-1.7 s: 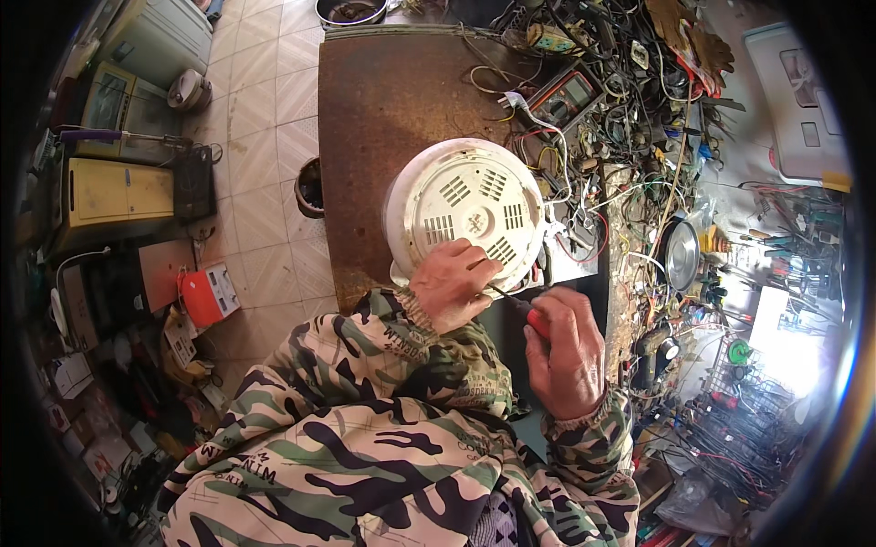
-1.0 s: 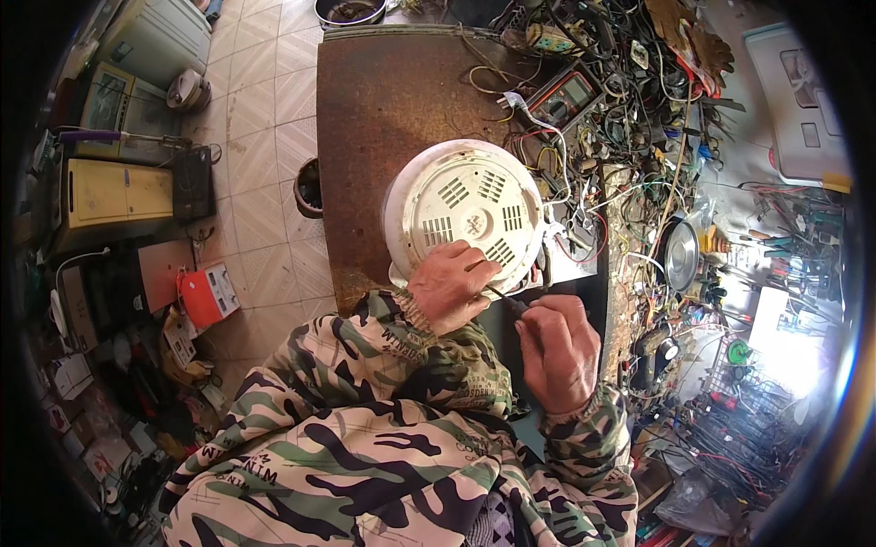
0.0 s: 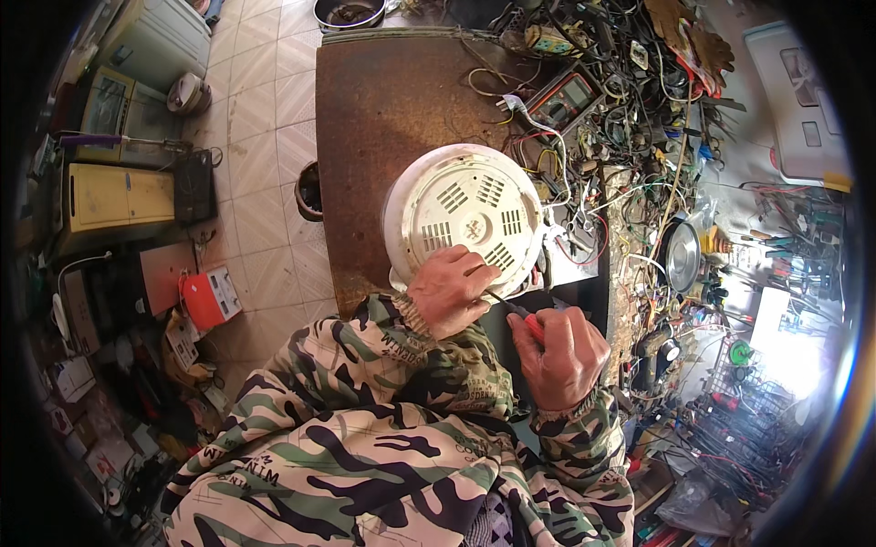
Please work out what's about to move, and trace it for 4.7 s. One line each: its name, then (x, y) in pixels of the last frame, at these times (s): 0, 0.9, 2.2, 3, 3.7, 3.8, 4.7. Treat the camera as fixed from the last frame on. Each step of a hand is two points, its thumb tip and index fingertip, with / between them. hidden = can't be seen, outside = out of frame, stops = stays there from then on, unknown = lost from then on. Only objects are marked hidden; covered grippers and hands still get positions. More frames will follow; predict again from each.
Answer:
white electric cooking pot: (463, 224) (447, 230) (444, 236) (463, 234) (481, 234) (476, 235) (409, 183)
red-handled screwdriver: (527, 319) (531, 188) stops
left hand: (483, 305)/(497, 273) (471, 299)/(486, 259) (366, 229)/(373, 233) (376, 229)/(379, 222) (417, 239)/(442, 228) (431, 244)/(450, 223) (508, 153)/(461, 137)
right hand: (520, 323)/(539, 319) (559, 209)/(568, 199) (508, 283)/(526, 251) (516, 267)/(522, 238) (573, 247)/(539, 238) (554, 241)/(519, 235) (505, 253)/(496, 255)

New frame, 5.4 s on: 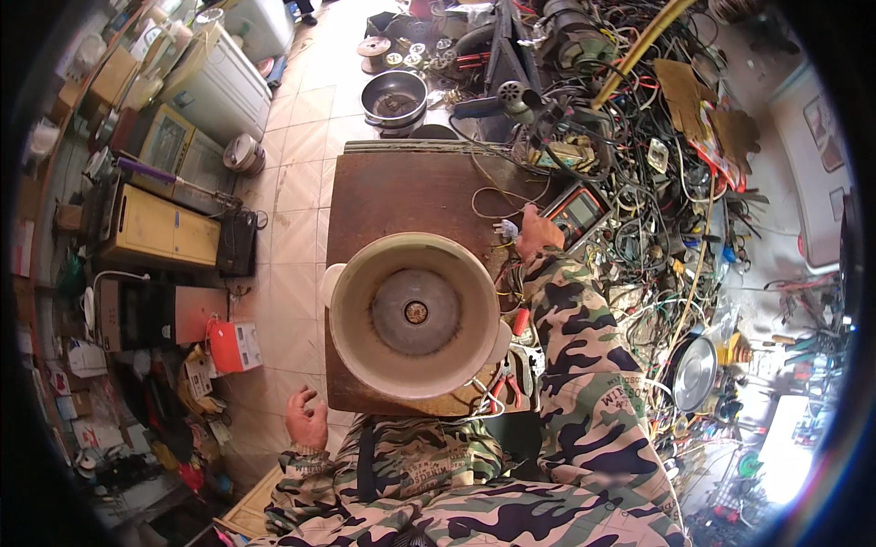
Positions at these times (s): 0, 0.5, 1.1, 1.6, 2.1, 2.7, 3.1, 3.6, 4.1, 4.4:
white power cord with plug: (504, 369) (497, 357) (525, 300) (533, 297) (530, 283) (534, 300) (508, 323) stops
left hand: (320, 401)/(311, 390) (341, 333)/(327, 327) (341, 326)/(325, 324) (339, 330)/(322, 327) (342, 331)/(324, 329) (337, 328)/(318, 323) (334, 314)/(321, 303) (338, 335)/(333, 320) (410, 347)/(403, 343) (410, 342)/(403, 337)
right hand: (522, 236)/(531, 217) (511, 238)/(519, 227) (526, 245)/(527, 234) (547, 197)/(555, 198) (540, 183)/(556, 176) (539, 187)/(558, 174) (556, 322)/(559, 320) (413, 419)/(417, 414) (440, 436)/(446, 432) (446, 458)/(453, 454)

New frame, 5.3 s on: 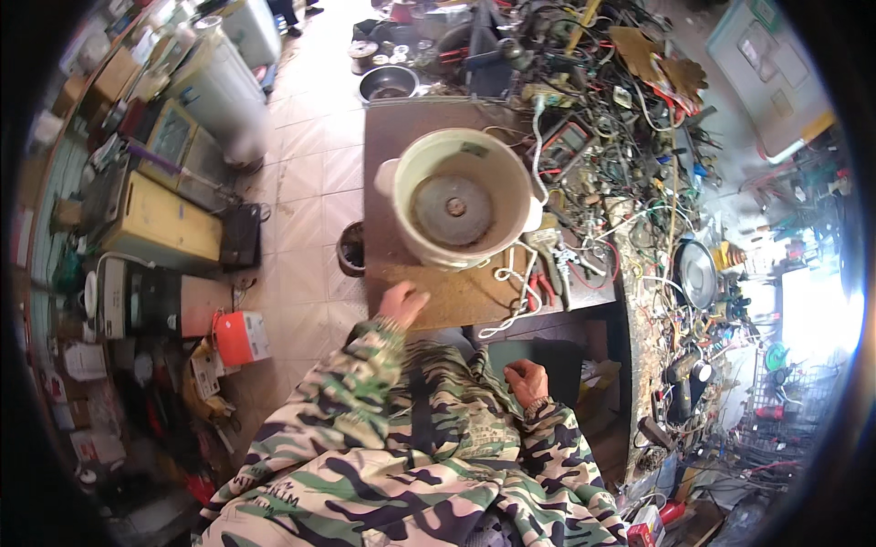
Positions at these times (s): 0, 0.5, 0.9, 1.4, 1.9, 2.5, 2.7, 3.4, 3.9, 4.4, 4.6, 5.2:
round metal pot lid: (695, 273) (695, 273) (695, 273) (713, 274) (473, 189) (465, 194) stops
white power cord with plug: (527, 250) (527, 250) (527, 250) (527, 250) (527, 250) (538, 234) (546, 232) (516, 306) (506, 284) (537, 292) (558, 293) (605, 177)
left hand: (424, 295)/(421, 294) (390, 333)/(378, 339) (380, 338)/(364, 347) (398, 333)/(380, 343) (390, 331)/(384, 337) (399, 337)/(388, 340) (404, 339)/(391, 341) (415, 329)/(405, 323) (492, 352)/(500, 318) (467, 355)/(469, 346) (460, 340)/(459, 329) (456, 292)/(447, 287)
right hand: (505, 370)/(507, 369) (563, 278)/(565, 280) (675, 303)/(656, 299) (696, 314)/(690, 314) (522, 213)/(522, 202) (534, 125)/(550, 125) (531, 121)/(544, 125) (548, 295)/(556, 286) (513, 296)/(507, 298) (668, 263)/(656, 276) (746, 264)/(731, 264) unknown

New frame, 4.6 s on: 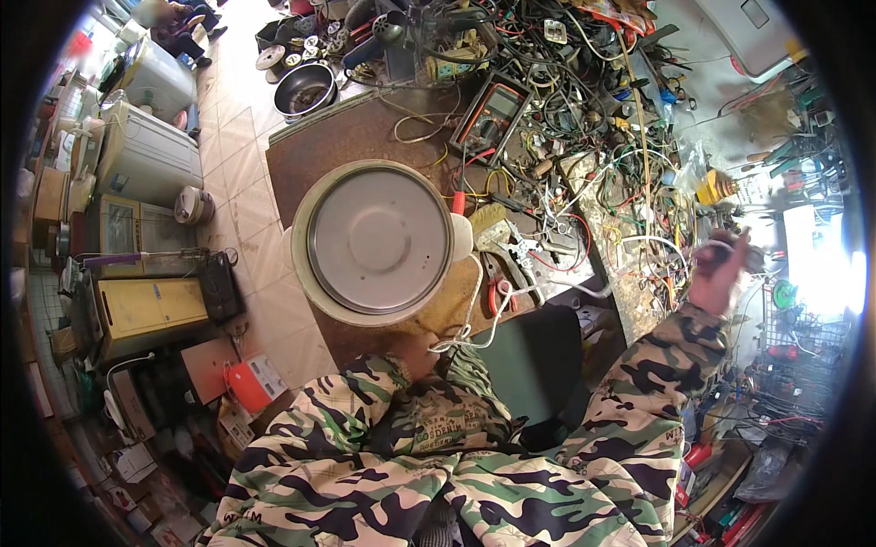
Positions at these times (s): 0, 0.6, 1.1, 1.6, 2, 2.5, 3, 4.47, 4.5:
white electric cooking pot: (375, 242) (375, 242) (375, 242) (378, 242) (393, 239) (322, 297) (215, 358) (216, 307) (218, 306)
round metal pot lid: (381, 239) (381, 239) (381, 239) (381, 239) (389, 242) (305, 300) (201, 359) (213, 311) (215, 310)
white power cord with plug: (523, 289) (521, 221) (429, 214) (399, 260) (425, 256) (335, 315) (220, 366) (220, 317) (222, 316)
left hand: (434, 358)/(432, 345) (396, 353)/(388, 346) (333, 248)/(336, 244) (313, 257)/(288, 243) (330, 235)/(312, 241) (266, 322)/(264, 318) (194, 381)/(201, 380) (211, 334)/(211, 333) (212, 336)/(212, 335)

